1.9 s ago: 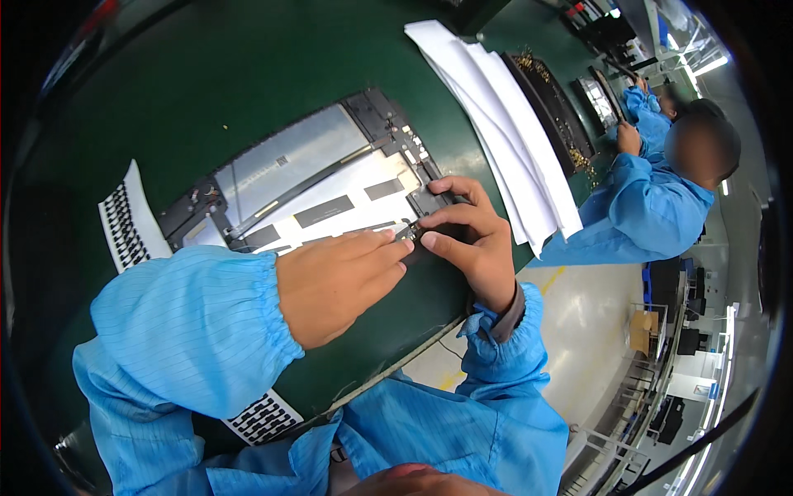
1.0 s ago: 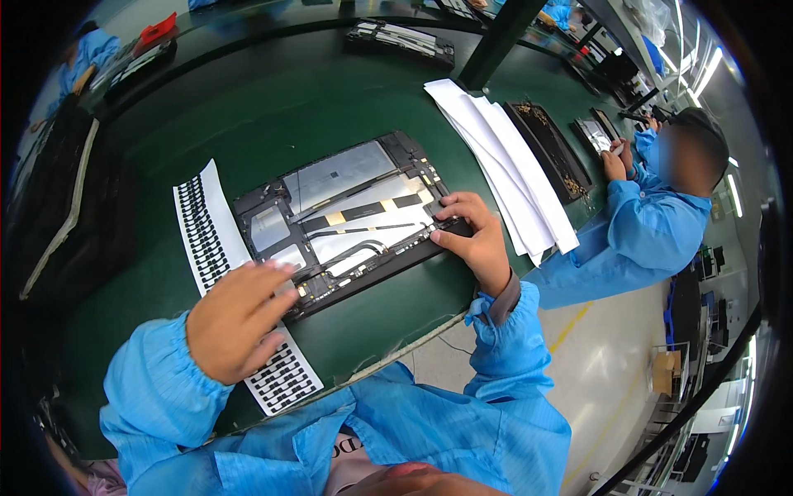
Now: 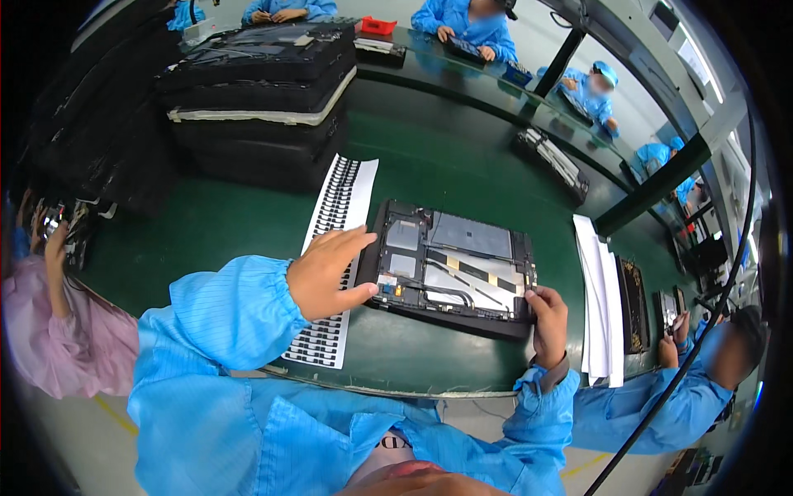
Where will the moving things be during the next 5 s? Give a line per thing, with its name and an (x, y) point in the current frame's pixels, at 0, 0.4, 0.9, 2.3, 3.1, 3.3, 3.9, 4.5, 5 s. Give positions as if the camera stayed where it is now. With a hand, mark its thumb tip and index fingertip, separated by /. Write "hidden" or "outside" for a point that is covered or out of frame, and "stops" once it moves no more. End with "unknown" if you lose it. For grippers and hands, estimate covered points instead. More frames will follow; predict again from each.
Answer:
tablet chassis on black foam tray: (451, 269) (454, 270) (434, 170) (249, 31) (330, 15) (330, 15) (330, 15) hidden hidden
tablet chassis on black foam tray: (553, 164) (553, 164) (553, 164) (553, 164) (553, 164) (486, 141) (493, 133) (510, 247) (471, 280)
white sheet of black stickers: (332, 254) (332, 254) (332, 254) (332, 254) (332, 254) (332, 254) (332, 254) (349, 263) (382, 278)
left hand: (368, 296)/(378, 237) (372, 325)/(383, 255) (348, 234)/(330, 147) (179, 50)/(179, 37) (446, 142)/(447, 119) (458, 126)/(439, 97) (462, 112)/(437, 97) (333, 299)/(355, 252) (366, 327)/(389, 281)
right hand: (528, 292)/(527, 288) (525, 294)/(525, 290) (555, 246)/(560, 218) (277, 83)/(351, 27) (530, 198)/(531, 200) (518, 178)/(522, 190) (543, 161)/(542, 159) (589, 292)/(579, 280) (558, 319)/(564, 310)

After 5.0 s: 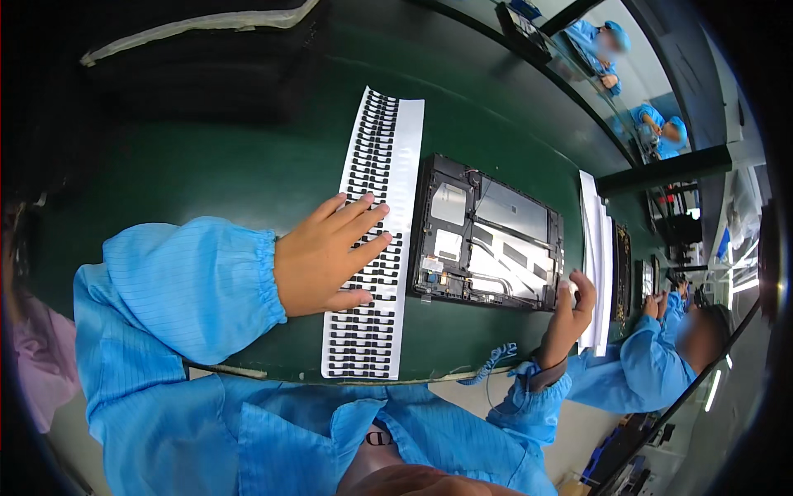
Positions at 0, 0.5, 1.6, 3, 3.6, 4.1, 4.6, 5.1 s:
left hand: (358, 297)/(385, 239) (347, 324)/(377, 282) (418, 319)/(440, 307) (435, 323)/(453, 312) (437, 333)/(454, 315) (342, 330)/(386, 289) (319, 329)/(364, 282) (315, 326)/(360, 277)
right hand: (565, 286)/(571, 278) (402, 253)/(408, 241) (488, 314)/(495, 311) (485, 318)/(495, 305) (483, 325)/(491, 310) (448, 343)/(453, 327) (378, 313)/(391, 303) (449, 342)/(460, 339)

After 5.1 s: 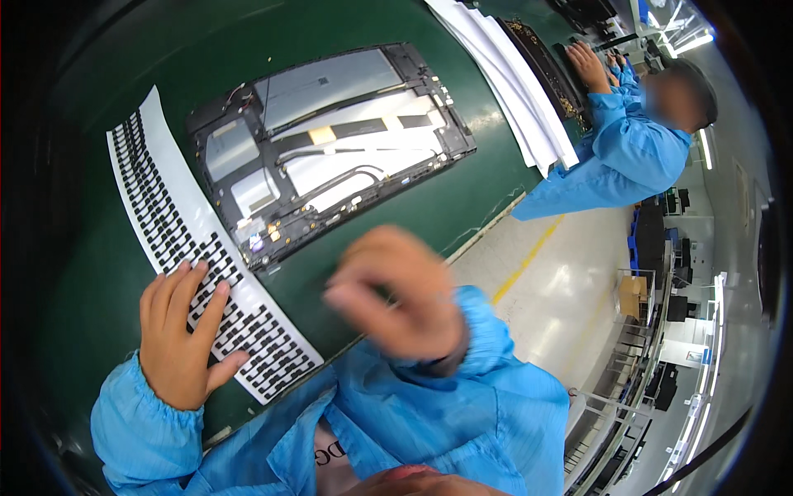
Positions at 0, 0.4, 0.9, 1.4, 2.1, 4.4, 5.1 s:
tablet chassis on black foam tray: (332, 143) (332, 143) (332, 143) (332, 143) (332, 143) (321, 131) hidden
left hand: (232, 355)/(219, 290) (359, 248)/(383, 209) (377, 232)/(400, 205) (399, 230)/(411, 206) (402, 235)/(407, 216) (278, 256)/(219, 159) (173, 236)/(139, 192)
right hand: (337, 295)/(345, 284) (472, 161)/(469, 160) (444, 181)/(445, 174) (443, 183)/(446, 175) (443, 194)/(447, 173) (487, 111)/(462, 94) unknown

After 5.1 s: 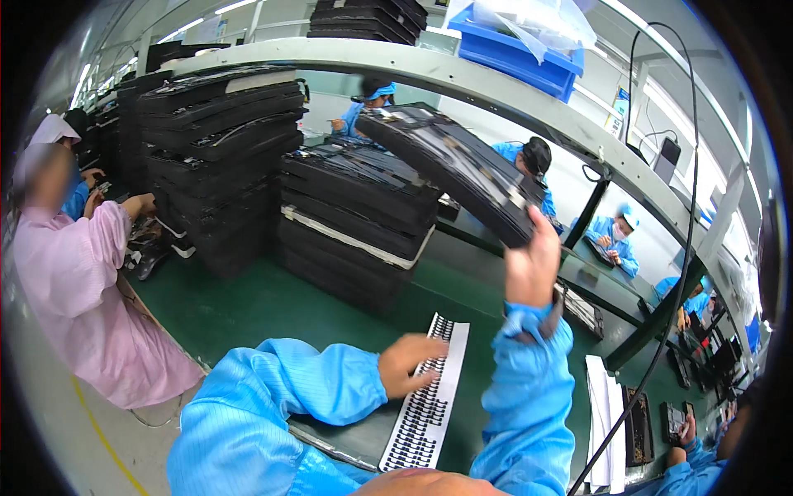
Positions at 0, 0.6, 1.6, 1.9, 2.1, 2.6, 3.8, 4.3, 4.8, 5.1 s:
tablet chassis on black foam tray: (456, 167) (365, 156) (367, 163) (392, 148) (392, 151) (385, 145) (376, 143) (376, 143) hidden hidden
tablet chassis on black foam tray: (580, 310) (580, 310) (580, 310) (580, 310) (580, 310) (580, 310) (580, 310) (580, 310) (501, 282) (502, 288)
stack of black foam trays with one white layer: (357, 229) (357, 229) (358, 236) (381, 219) (381, 217) (378, 205) (363, 186) stops
white sheet of black stickers: (429, 394) (429, 394) (429, 394) (429, 394) (429, 394) (429, 394) hidden (411, 393) stops
left hand: (428, 379)/(442, 352) (296, 186)/(277, 172) (314, 276)/(289, 237) (330, 261)/(311, 223) (332, 255)/(312, 221) (339, 242)/(315, 215) unknown
right hand: (536, 207)/(529, 196) (442, 157)/(438, 173) (395, 298)/(407, 271) (404, 281)/(419, 259) (403, 277)/(421, 256) (404, 255)/(413, 238) (526, 354)/(534, 347) (534, 327)/(553, 323) (542, 314)/(550, 310) (546, 297)/(541, 300)

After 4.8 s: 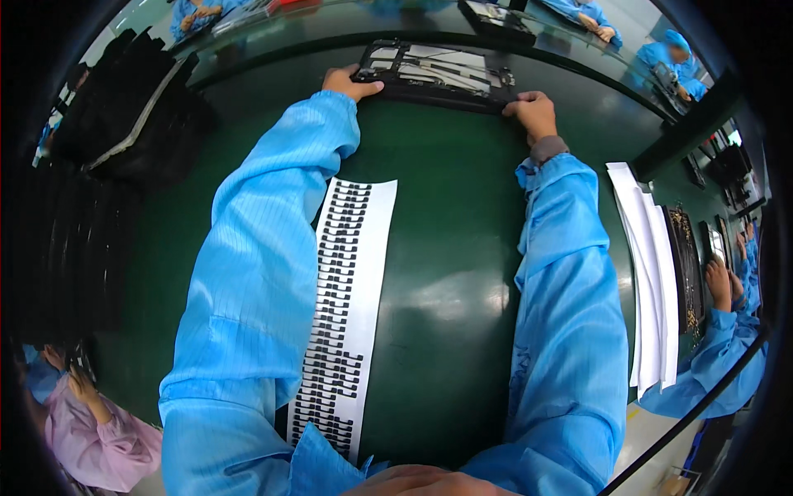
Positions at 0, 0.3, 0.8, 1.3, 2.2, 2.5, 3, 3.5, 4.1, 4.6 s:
tablet chassis on black foam tray: (434, 74) (426, 83) (483, 217) (502, 327) (473, 336) stops
white sheet of black stickers: (343, 316) (343, 316) (346, 332) (346, 340) (319, 357) stops
left hand: (386, 85)/(359, 64) (368, 82)/(346, 63) (337, 375)/(350, 302) (338, 381)/(338, 309) (341, 425)/(348, 389) (332, 413)/(349, 380) (391, 431)/(421, 418) (393, 428)/(420, 418) (417, 438)/(445, 430) (417, 435)/(439, 426)
right hand: (504, 104)/(516, 96) (499, 79)/(494, 85) (624, 259)/(608, 242) (609, 361)/(595, 345) (355, 379)/(360, 364) (412, 402)/(409, 396) (487, 428)/(492, 422) (480, 424)/(487, 418) (478, 420)/(486, 413) (479, 428)/(484, 416)

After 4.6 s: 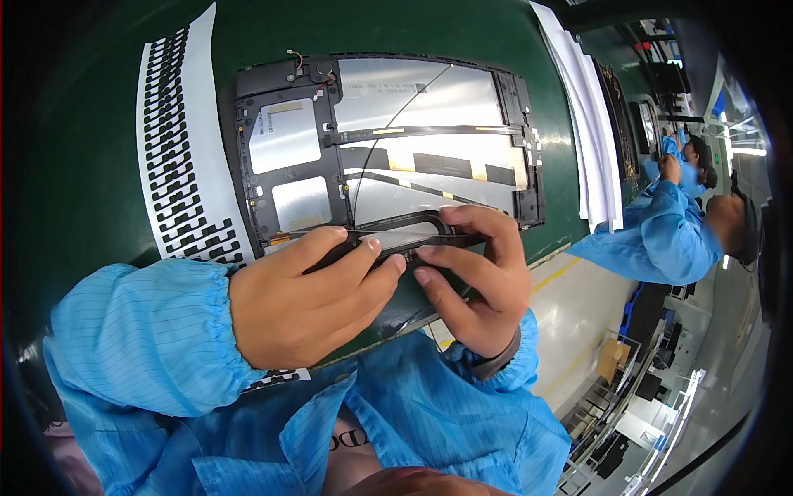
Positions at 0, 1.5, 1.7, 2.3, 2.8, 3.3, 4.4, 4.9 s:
left hand: (348, 301)/(374, 281) (221, 288)/(204, 213) (213, 283)/(199, 211) (324, 316)/(406, 253) (404, 278)/(455, 247) (409, 273)/(451, 246) (436, 285)/(455, 262) (442, 281)/(467, 253)
right hand: (426, 274)/(431, 254) (224, 261)/(230, 249) (214, 261)/(216, 246) (542, 247)/(540, 245) (503, 243)/(505, 237) (498, 243)/(502, 235) (487, 255)/(501, 237) (497, 246)/(504, 234)

